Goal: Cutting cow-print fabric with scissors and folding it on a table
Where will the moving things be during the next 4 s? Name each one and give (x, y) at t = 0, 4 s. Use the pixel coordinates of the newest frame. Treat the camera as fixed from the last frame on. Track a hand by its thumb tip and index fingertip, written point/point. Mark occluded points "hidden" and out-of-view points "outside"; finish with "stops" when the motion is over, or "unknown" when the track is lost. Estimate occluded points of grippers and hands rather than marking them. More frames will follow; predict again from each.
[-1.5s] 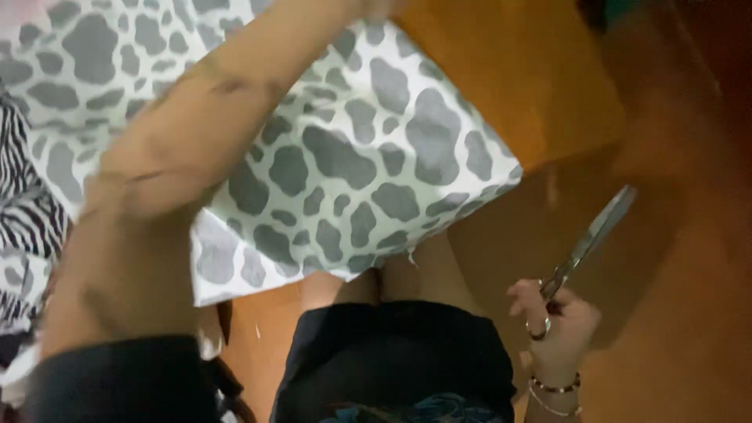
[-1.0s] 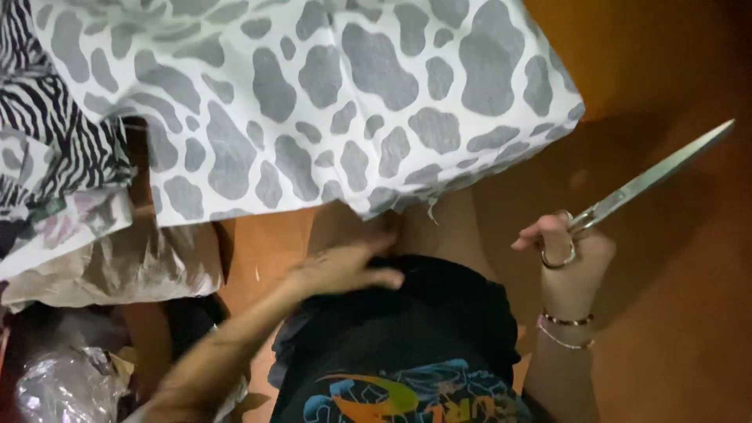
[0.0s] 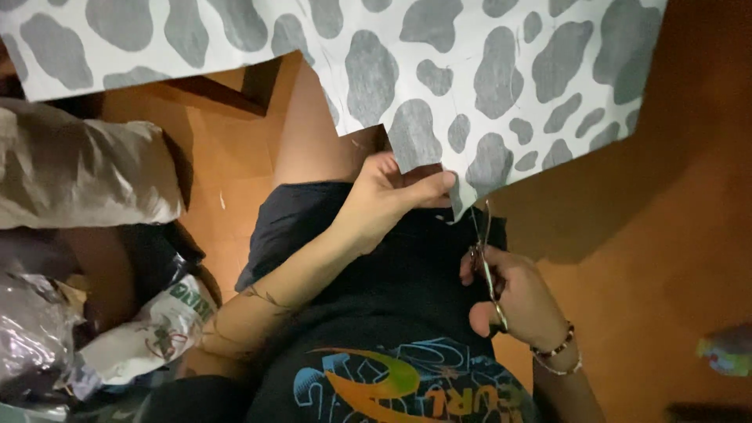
cow-print fabric: (394, 53) (411, 84)
left hand: (457, 179)/(452, 172) (418, 247)/(447, 171)

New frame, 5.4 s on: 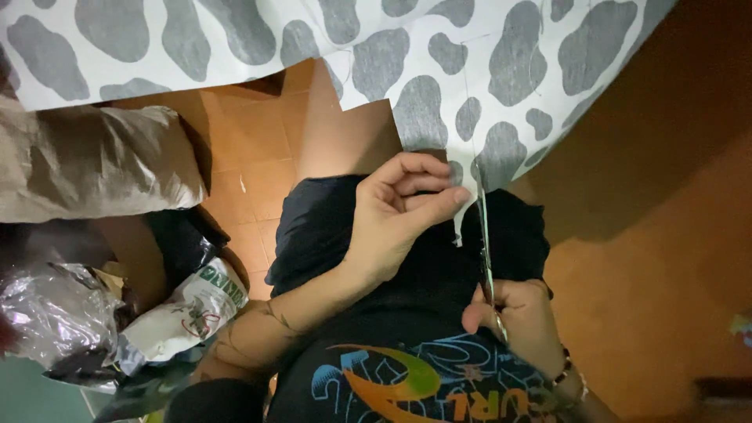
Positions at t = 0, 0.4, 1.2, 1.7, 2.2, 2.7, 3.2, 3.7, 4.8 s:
metal scissors: (486, 256) (489, 253) (495, 253) (493, 249) (493, 246) (493, 244) (493, 243) (495, 238) (495, 212)
left hand: (461, 199)/(446, 176) (461, 193)/(449, 169) (460, 202)/(456, 170) (461, 207)/(455, 171) (462, 210)/(457, 171) (461, 212)/(456, 172) (462, 210)/(459, 172) (463, 152)/(462, 142) (465, 161)/(460, 154)
right hand: (452, 315)/(481, 330) (452, 312)/(485, 324) (467, 324)/(492, 319) (453, 317)/(484, 319) (456, 319)/(487, 314) (467, 326)/(488, 312) (454, 303)/(475, 316) (462, 301)/(479, 317) (457, 265)/(464, 288)

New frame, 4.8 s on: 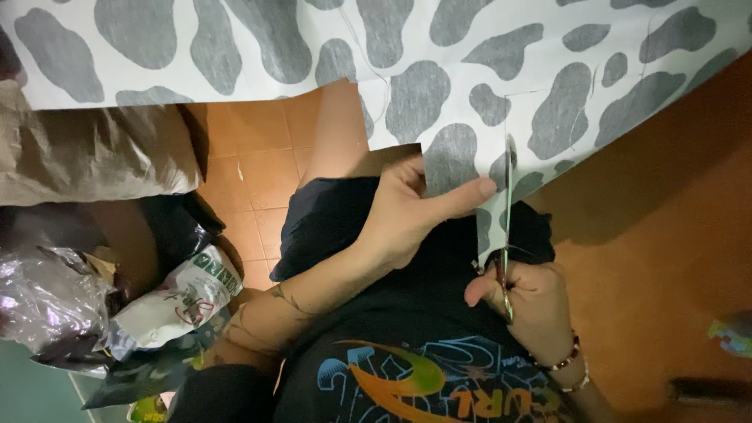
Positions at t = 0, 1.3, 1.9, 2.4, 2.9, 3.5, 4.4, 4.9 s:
cow-print fabric: (411, 61) (400, 62) (398, 66) (387, 67) (386, 65) (392, 57) (440, 77) (433, 82)
metal scissors: (506, 229) (507, 199) (505, 188) (496, 183) (481, 226) (533, 302) (553, 270) (555, 269)
left hand: (487, 186)/(480, 176) (480, 151)/(474, 144) (474, 178)/(462, 158) (468, 173)/(419, 180) (449, 156)/(456, 160) (508, 163)/(488, 129) (523, 154)/(455, 187) (531, 198)/(512, 187)
right hand: (466, 281)/(471, 303) (469, 258)/(477, 287) (483, 273)/(487, 256) (464, 269)/(484, 259) (467, 336)/(484, 295) (539, 371)/(523, 336) (540, 368)/(522, 314) (556, 372)/(520, 318)

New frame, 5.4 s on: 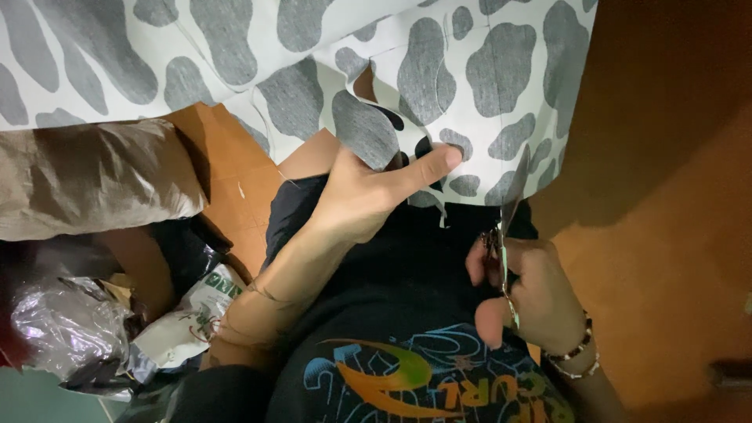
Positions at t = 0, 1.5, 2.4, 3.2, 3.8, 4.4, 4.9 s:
cow-print fabric: (341, 65) (344, 69) (350, 80) (347, 76) (352, 87) (349, 93) (346, 99)
metal scissors: (503, 231) (497, 229) (494, 211) (501, 207) (505, 186) (496, 195) (499, 178)
left hand: (456, 157)/(426, 151) (450, 158)/(437, 118) (445, 187)/(438, 158) (435, 146)/(398, 126) (433, 181)/(417, 161) (429, 190)/(415, 175) (419, 216)/(415, 205)
right hand: (492, 329)/(483, 284) (458, 286)/(472, 311) (460, 286)/(482, 291) (447, 272)/(466, 287) (449, 262)/(474, 274) (443, 266)/(472, 276) (438, 255)/(473, 263)

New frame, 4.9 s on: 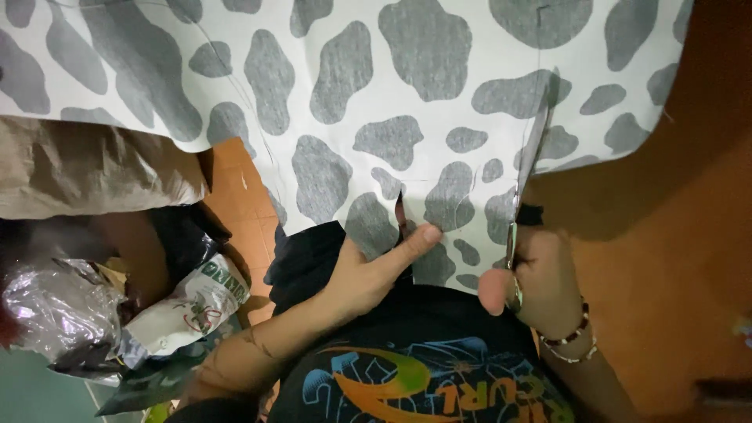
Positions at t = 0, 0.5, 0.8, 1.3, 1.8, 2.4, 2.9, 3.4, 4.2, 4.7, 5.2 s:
cow-print fabric: (382, 108) (380, 110) (378, 110) (377, 111) (380, 117) (380, 117) (381, 119) (378, 118) (373, 119) (371, 112) (365, 106)
metal scissors: (521, 194) (521, 196) (517, 194) (522, 173) (523, 173) (521, 169) (530, 145) (531, 139) (524, 138) (520, 133) (537, 147)
left hand: (448, 228)/(440, 216) (445, 227)/(437, 219) (445, 222)/(439, 214) (439, 234)/(434, 226) (443, 235)/(434, 236) (444, 232)/(430, 238) (435, 239)/(426, 238) (441, 237)/(431, 240) (428, 254)/(432, 228) (423, 249)/(425, 224) (404, 207)/(383, 199)
right hand: (457, 265)/(488, 274) (457, 271)/(491, 278) (455, 272)/(491, 277) (462, 258)/(503, 261) (465, 260)/(508, 261) (460, 258)/(509, 256) (469, 238)/(521, 233) (479, 237)/(532, 231) (482, 233)/(519, 228) (479, 230)/(513, 226) (533, 260)/(547, 237)

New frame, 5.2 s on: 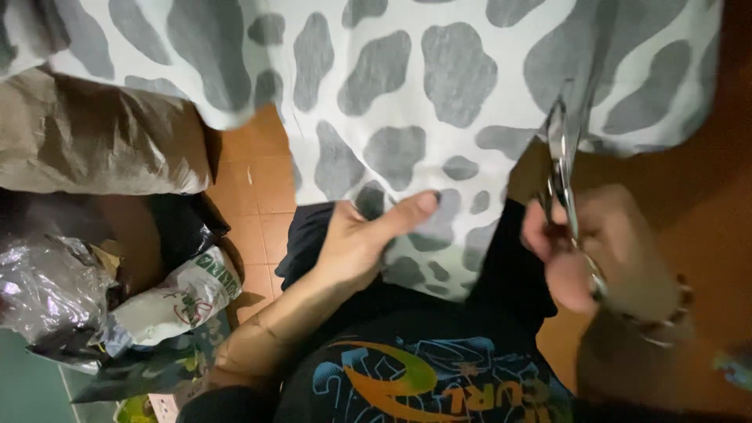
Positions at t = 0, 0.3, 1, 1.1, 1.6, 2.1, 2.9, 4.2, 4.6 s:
cow-print fabric: (405, 103) (387, 112) (390, 113) (390, 112) (390, 113) (390, 114) (380, 117) (353, 125) (349, 127)
metal scissors: (564, 159) (551, 284) (567, 264) (567, 264) (568, 263) (565, 263) (562, 259) (512, 235) (505, 235)
left hand: (433, 203)/(410, 195) (395, 238)/(355, 257) (394, 255)/(310, 261) (395, 254)/(308, 259) (394, 256)/(306, 260) (390, 255)/(302, 260) (375, 245)/(282, 264) (347, 247)/(341, 227) (345, 246)/(328, 241)
right hand: (554, 265)/(564, 246) (600, 304)/(605, 318) (641, 379)/(650, 287) (629, 376)/(650, 283) (624, 374)/(644, 281) (601, 366)/(644, 279) (585, 328)/(641, 303) (541, 280)/(581, 307) (534, 299)/(560, 309)

